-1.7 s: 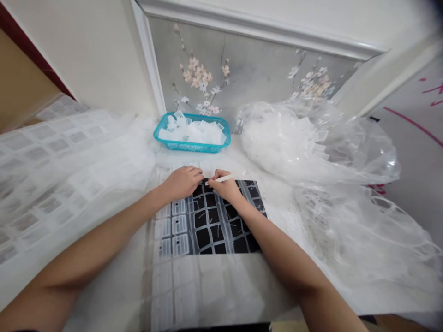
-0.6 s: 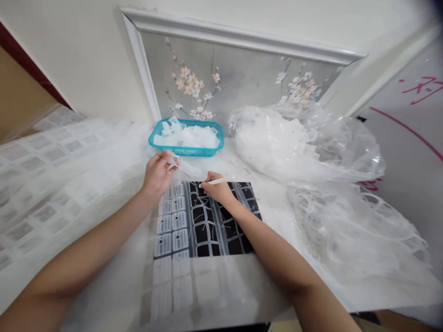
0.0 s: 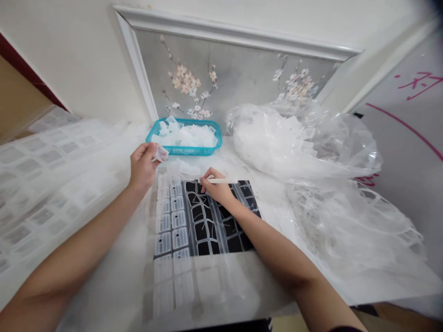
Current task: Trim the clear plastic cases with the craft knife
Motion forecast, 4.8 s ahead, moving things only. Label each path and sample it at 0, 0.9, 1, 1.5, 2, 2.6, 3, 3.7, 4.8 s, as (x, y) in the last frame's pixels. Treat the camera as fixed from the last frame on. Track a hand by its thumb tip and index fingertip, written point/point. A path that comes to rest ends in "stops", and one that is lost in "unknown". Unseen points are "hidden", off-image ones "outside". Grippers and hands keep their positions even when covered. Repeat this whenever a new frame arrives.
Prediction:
white craft knife: (217, 181) (225, 197) (227, 199) (228, 207) (233, 206) (237, 208) (233, 215) (231, 215) (256, 195)
small clear plastic case: (160, 153) (194, 180) (195, 179) (194, 183) (195, 180) (199, 184) (195, 191) (192, 189) (219, 176)
left hand: (157, 145)/(157, 147) (183, 186)/(178, 179) (182, 188)/(177, 180) (183, 177)/(182, 179) (167, 163)/(171, 167) (178, 171)/(178, 168) (176, 191)/(184, 186) (176, 183)/(183, 185) (213, 169)/(214, 170)
right hand: (203, 178)/(203, 178) (192, 190)/(197, 187) (192, 190)/(197, 188) (193, 195)/(195, 197) (197, 191)/(200, 194) (200, 197)/(204, 200) (198, 207)/(200, 209) (200, 201)/(197, 206) (228, 185)/(222, 192)

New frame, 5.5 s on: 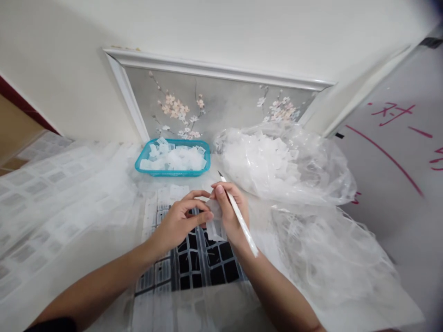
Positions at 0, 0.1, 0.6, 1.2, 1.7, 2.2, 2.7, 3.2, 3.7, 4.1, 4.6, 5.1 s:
white craft knife: (238, 214) (240, 211) (237, 196) (212, 197) (209, 196) (205, 194) (209, 190) (195, 196) (203, 192) (215, 188) (207, 188) (207, 191)
small clear plastic case: (215, 222) (213, 225) (160, 150) hidden hidden hidden hidden hidden hidden hidden hidden hidden
small clear plastic case: hidden hidden hidden hidden hidden (170, 178) (163, 178) (178, 183) (188, 185) (184, 183) (172, 186) (182, 187)
left hand: (213, 213)/(211, 219) (214, 216)/(210, 222) (160, 150)/(158, 151) (186, 195)/(193, 192) (186, 195)/(192, 194) (162, 169)/(164, 172) (157, 172)/(158, 173) (177, 183)/(175, 176) (179, 187)/(179, 178) (183, 189)/(183, 181) (174, 187)/(172, 180) (176, 195)/(182, 191)
right hand: (218, 187)/(211, 188) (219, 187)/(211, 188) (229, 179)/(216, 174) (197, 196)/(200, 199) (196, 196)/(199, 198) (194, 195)/(199, 197) (192, 186)/(195, 189) (182, 186)/(193, 184) (195, 187)/(199, 186) (206, 183)/(211, 182) (191, 180)/(189, 183) (191, 194)/(194, 194)

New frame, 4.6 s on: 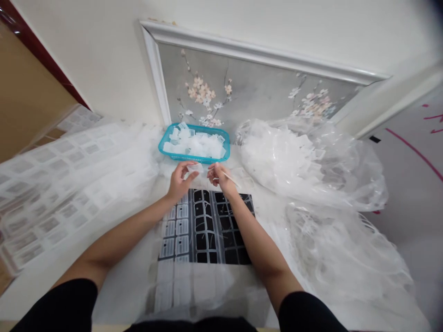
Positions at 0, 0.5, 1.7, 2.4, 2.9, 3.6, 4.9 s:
white craft knife: (228, 176) (226, 179) (218, 179) (253, 199) (264, 206) (263, 217) (263, 209)
small clear plastic case: (196, 170) (201, 172) (167, 157) (202, 178) (226, 175) (202, 175) (213, 175)
left hand: (198, 171)/(196, 164) (195, 179)/(201, 176) (178, 147)/(182, 148) (212, 156)/(218, 160) (217, 179)/(229, 172) (210, 169)/(214, 170) (204, 149)/(224, 158)
right hand: (215, 166)/(210, 169) (210, 180)/(213, 180) (205, 180)/(211, 181) (225, 183)/(224, 170) (234, 179)/(229, 182) (234, 187)/(229, 195) (248, 172)/(240, 176)

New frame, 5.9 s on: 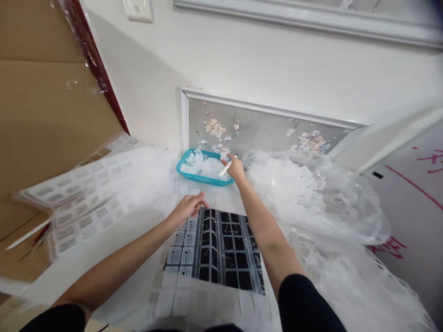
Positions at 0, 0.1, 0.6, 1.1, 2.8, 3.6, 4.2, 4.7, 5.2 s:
white craft knife: (228, 167) (229, 171) (233, 212) (236, 213) (212, 292) (196, 308) (189, 307) (216, 293) (213, 292)
translucent plastic grid sheet: (210, 277) (210, 277) (210, 268) (210, 243) (211, 250) stops
small clear plastic case: hidden hidden hidden hidden hidden (159, 291) (132, 243) hidden hidden
left hand: (204, 193)/(207, 205) (201, 205)/(202, 199) (192, 203)/(187, 199) (189, 191)/(189, 185) unknown
right hand: (224, 160)/(229, 154) (225, 166)/(230, 158) (234, 205)/(233, 204) (232, 199)/(230, 197) (189, 290)/(194, 295) (170, 300)/(174, 306) (167, 304)/(170, 310) (191, 285)/(195, 288) (190, 286)/(195, 290)

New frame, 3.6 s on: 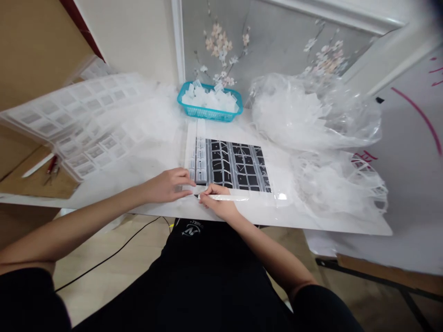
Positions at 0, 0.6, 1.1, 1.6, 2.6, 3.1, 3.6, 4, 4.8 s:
white craft knife: (223, 197) (217, 197) (238, 188) (234, 189) (285, 124) (273, 121) (255, 125) (245, 131) (238, 94)
small clear plastic case: (191, 189) (158, 151) hidden hidden (240, 100) (236, 103) (235, 97) (231, 106) hidden
small clear plastic case: hidden hidden hidden hidden (266, 83) (252, 87) (246, 95) (239, 103) hidden
left hand: (190, 192)/(195, 188) (160, 140)/(168, 149) (202, 179)/(204, 179) (203, 170)/(202, 177) (239, 72)/(247, 75) (237, 75)/(244, 79) (219, 72)/(239, 78) (220, 79)/(235, 85) (157, 26)/(171, 33)
right hand: (201, 195)/(205, 199) (199, 197)/(203, 201) (216, 186)/(220, 187) (214, 189)/(219, 190) (264, 98)/(260, 92) (257, 97)/(255, 95) (238, 108)/(240, 101) (233, 114)/(232, 112) (223, 83)/(216, 89)

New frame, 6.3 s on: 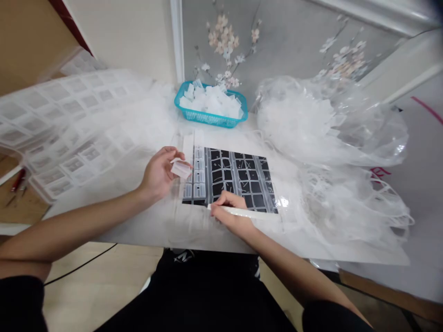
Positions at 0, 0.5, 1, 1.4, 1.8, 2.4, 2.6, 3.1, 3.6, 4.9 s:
white craft knife: (237, 211) (240, 204) (238, 198) (247, 186) (300, 170) (299, 166) (294, 168) (311, 165) (323, 169) (254, 172)
small clear plastic case: (181, 169) (186, 169) (192, 169) (197, 169) hidden hidden hidden hidden (220, 138) hidden
small clear plastic case: (199, 192) (199, 192) (205, 175) (213, 155) (251, 124) (255, 139) (252, 139) (271, 125) (277, 122) (230, 148)
left hand: (177, 153)/(177, 154) (207, 195)/(210, 191) unknown
right hand: (211, 206)/(218, 210) (215, 200)/(219, 204) (214, 199)/(221, 202) (226, 168)/(221, 159) (262, 141)/(260, 139) (258, 146)/(259, 145) (258, 141)/(253, 145) (275, 137)/(269, 146) (279, 134)/(277, 136) (225, 163)/(227, 155)

